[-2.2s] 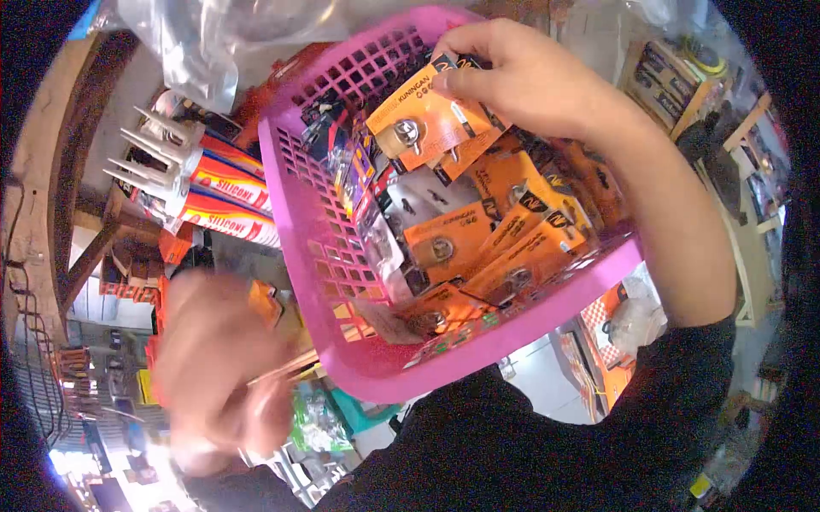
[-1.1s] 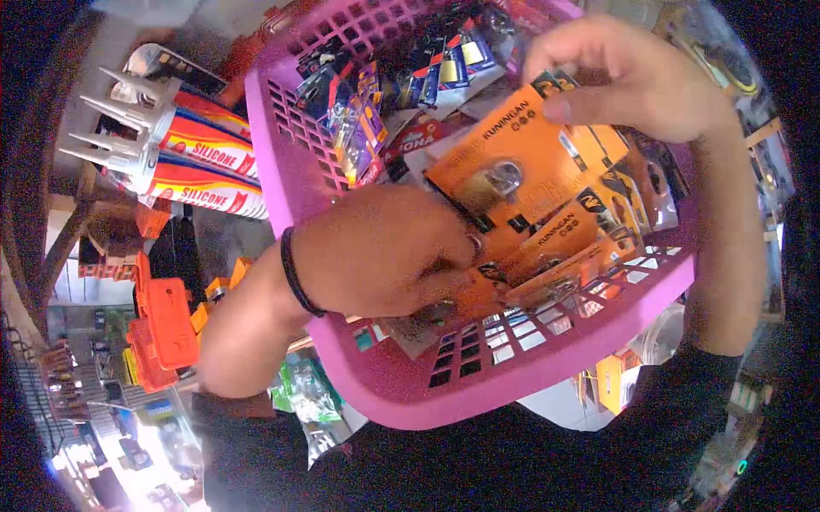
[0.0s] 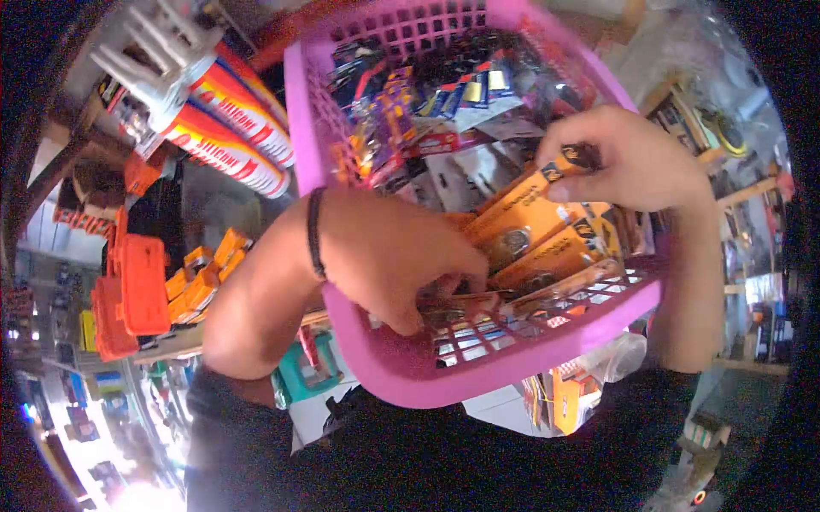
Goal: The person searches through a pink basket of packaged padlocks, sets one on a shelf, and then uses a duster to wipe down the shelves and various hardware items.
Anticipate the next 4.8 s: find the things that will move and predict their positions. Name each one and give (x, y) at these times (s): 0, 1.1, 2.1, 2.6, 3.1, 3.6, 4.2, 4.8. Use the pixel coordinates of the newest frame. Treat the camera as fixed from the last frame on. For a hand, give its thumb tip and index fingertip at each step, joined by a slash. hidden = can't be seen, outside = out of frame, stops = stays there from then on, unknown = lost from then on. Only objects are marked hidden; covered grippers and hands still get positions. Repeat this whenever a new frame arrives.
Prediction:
orange carded brass padlock pack: (525, 220) (552, 184) (490, 252) (519, 249) (531, 243) (480, 245) (496, 256) (474, 263)
orange carded padlock pack: hidden (455, 144) (441, 161) (463, 226) (439, 235) (414, 246) stops
left hand: (415, 336)/(452, 302) (477, 284)/(469, 259) (433, 143)/(445, 117) (450, 192)/(448, 173) (434, 194)/(441, 181) (437, 167)/(457, 167) (387, 206)/(398, 201) (392, 198)/(380, 189)
right hand: (558, 196)/(554, 171) (585, 116)/(570, 110) (550, 214)/(549, 197) (531, 191)/(529, 168) (574, 206)/(557, 195) (520, 206)/(525, 191) (553, 256)/(562, 230) (491, 230)/(475, 185)

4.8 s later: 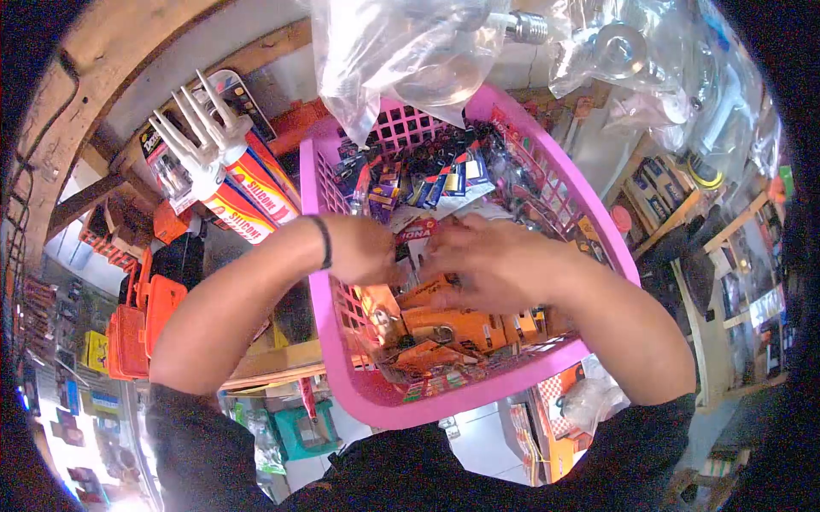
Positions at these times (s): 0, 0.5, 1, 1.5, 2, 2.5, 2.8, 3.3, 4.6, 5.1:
orange carded brass padlock pack: (446, 328) (446, 328) (446, 328) (446, 328) (446, 328) (482, 293) (349, 381) hidden hidden hidden
orange carded padlock pack: (381, 314) (381, 314) (381, 314) (381, 314) (364, 322) (78, 418) (272, 490) (225, 482) hidden (186, 508)
black feather duster with pink handle: (309, 399) (309, 399) (309, 399) (309, 399) (309, 399) (309, 399) (309, 399) (311, 400) (294, 416) (298, 414)
left hand: (378, 274)/(371, 266) (384, 196)/(374, 192) (384, 179)/(386, 180) (369, 223)/(376, 218) (357, 285)/(357, 264) (139, 304)/(142, 288) (276, 457)/(277, 456) (222, 459)/(240, 449) (185, 466)/(183, 433) (186, 494)/(184, 452)
right hand: (447, 297)/(437, 263) (458, 305)/(448, 274) (458, 301)/(447, 270) (459, 298)/(445, 269) (450, 308)/(456, 297) (506, 254)/(519, 269) (396, 480)/(400, 480) (290, 370)/(294, 376) (363, 450)/(383, 438) (373, 456)/(387, 449)

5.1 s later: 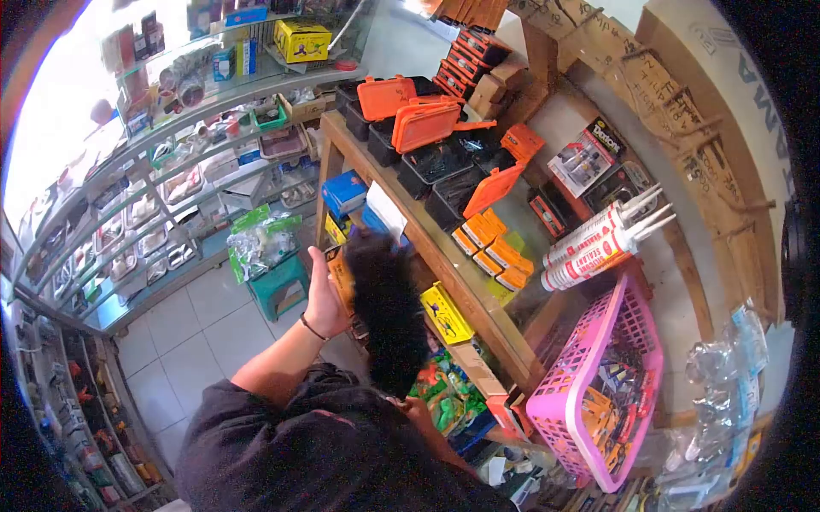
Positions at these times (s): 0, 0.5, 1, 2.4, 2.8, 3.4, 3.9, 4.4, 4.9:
orange carded padlock pack: (342, 278) (391, 294) hidden hidden hidden hidden hidden hidden (335, 177)
black feather duster with pink handle: (388, 317) (423, 327) (408, 303) (312, 279) (309, 276) (312, 286) (315, 280) (331, 267) (358, 290)
left hand: (305, 243)/(380, 239) (358, 258)/(419, 261) (386, 258)/(414, 245) (288, 220)/(318, 210) (292, 220)/(315, 217) (290, 239)/(316, 228) (289, 230)/(316, 221) (306, 194)/(340, 188) (298, 163)/(364, 162)
right hand: (387, 403)/(394, 410) (403, 412)/(414, 420) (399, 389)/(413, 400) (423, 48)/(415, 12) (430, 48)/(415, 16) (431, 51)/(413, 22) (402, 49)/(403, 12) (352, 359)/(360, 360) (384, 380)/(388, 392)

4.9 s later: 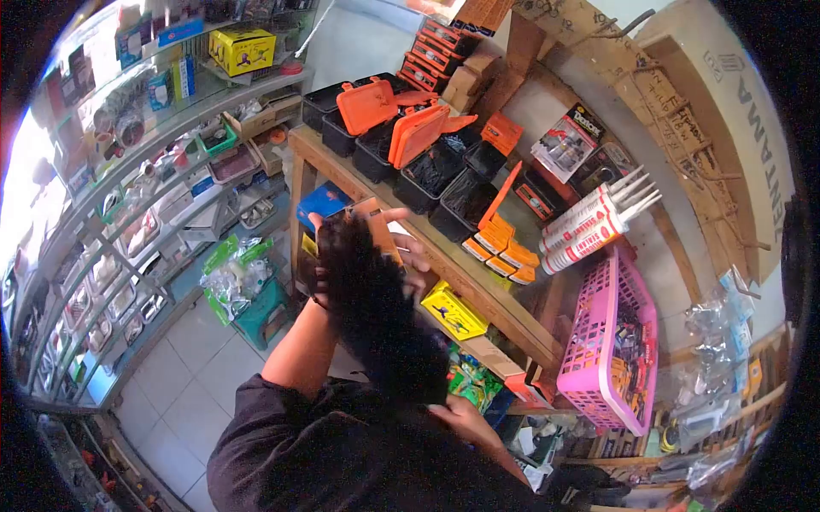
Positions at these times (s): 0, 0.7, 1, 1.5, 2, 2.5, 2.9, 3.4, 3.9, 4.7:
orange carded padlock pack: (375, 230) (494, 285) (518, 318) (522, 295) (450, 252) (387, 223) (372, 198) hidden hidden hidden
black feather duster with pink handle: (378, 320) (426, 346) (429, 355) (451, 350) (418, 329) (379, 313) (419, 296) (415, 319) (438, 333) (490, 360)
left hand: (309, 212)/(393, 201) (466, 252)/(533, 276) (491, 291)/(547, 306) (526, 283)/(531, 288) (404, 233)/(473, 240) (340, 212)/(412, 209) (350, 192)/(419, 195) (370, 202)/(441, 214) (396, 234)/(467, 238) (496, 286)/(517, 279)
right hand: (433, 402)/(437, 410) (469, 424)/(472, 432) (475, 433)/(478, 438) (475, 434)/(477, 438) (470, 412)/(471, 421) (444, 391)/(449, 406) (442, 391)/(449, 407) (442, 411)/(446, 422) (468, 420)/(471, 431) (504, 429)/(492, 411)

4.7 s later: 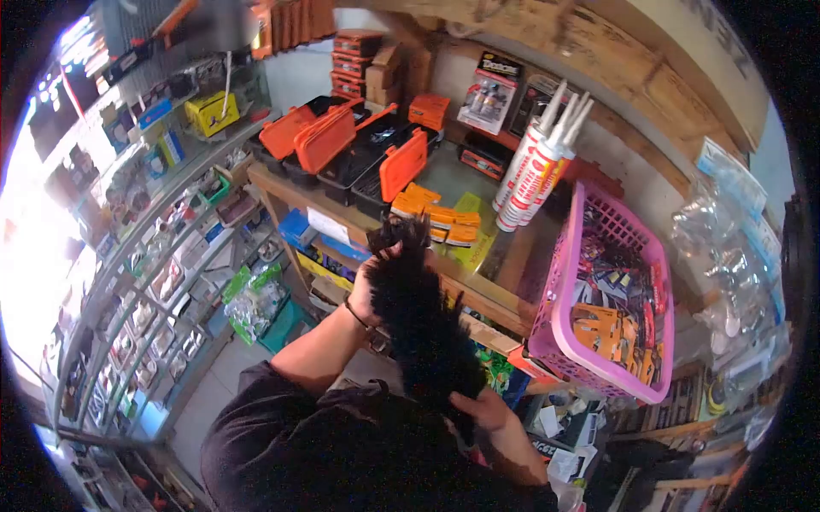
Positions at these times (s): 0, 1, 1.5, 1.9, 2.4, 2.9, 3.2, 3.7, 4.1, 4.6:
orange carded padlock pack: hidden hidden hidden (520, 256) (515, 260) (510, 264) (507, 266) (530, 260) (523, 260) (514, 259)
black feather duster with pink handle: (424, 326) (498, 318) (498, 308) (483, 297) (499, 311) (507, 311) (521, 310) (491, 308) (508, 309) (481, 307)
left hand: (395, 248)/(408, 235) (512, 226)/(541, 262) (506, 227)/(537, 252) (505, 232)/(539, 258) (508, 223)/(546, 258) (513, 224)/(552, 257) (523, 233)/(545, 260) (516, 221)/(550, 257) (508, 221)/(543, 254) (506, 229)/(536, 256)
right hand: (447, 400)/(442, 382) (486, 367)/(469, 372) (481, 357)/(459, 375) (470, 346)/(452, 368) (483, 365)/(470, 384) (505, 366)/(480, 388) (512, 366)/(499, 372) (492, 359)/(474, 378) stops

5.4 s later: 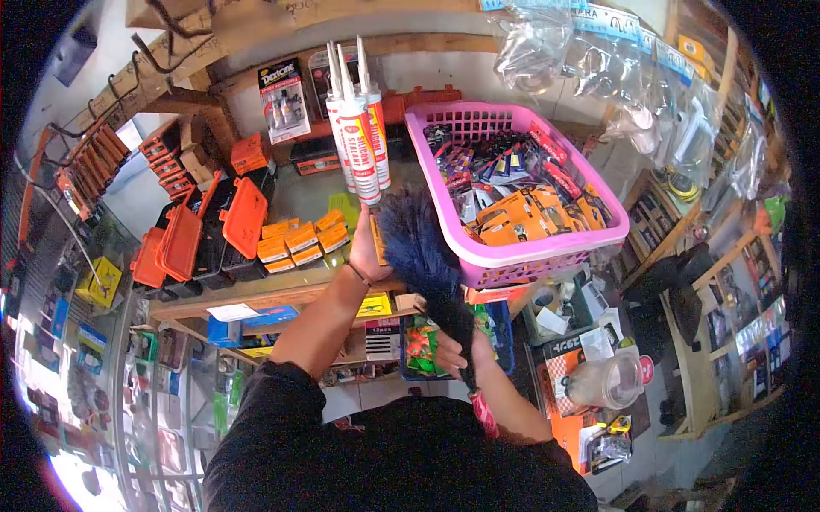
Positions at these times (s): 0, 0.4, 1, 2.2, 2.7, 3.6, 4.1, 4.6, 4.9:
black feather duster with pink handle: (429, 266) (418, 270) (420, 258) (412, 273) (420, 268) (405, 270) (407, 273) (419, 261) (416, 262)
right hand: (455, 323)/(456, 345) (448, 323)/(445, 351) (450, 306)/(447, 332) (442, 320)/(443, 346) (444, 314)/(446, 340) (433, 316)/(436, 344) (436, 325)/(440, 350) (449, 311)/(442, 336) (440, 316)/(435, 329)

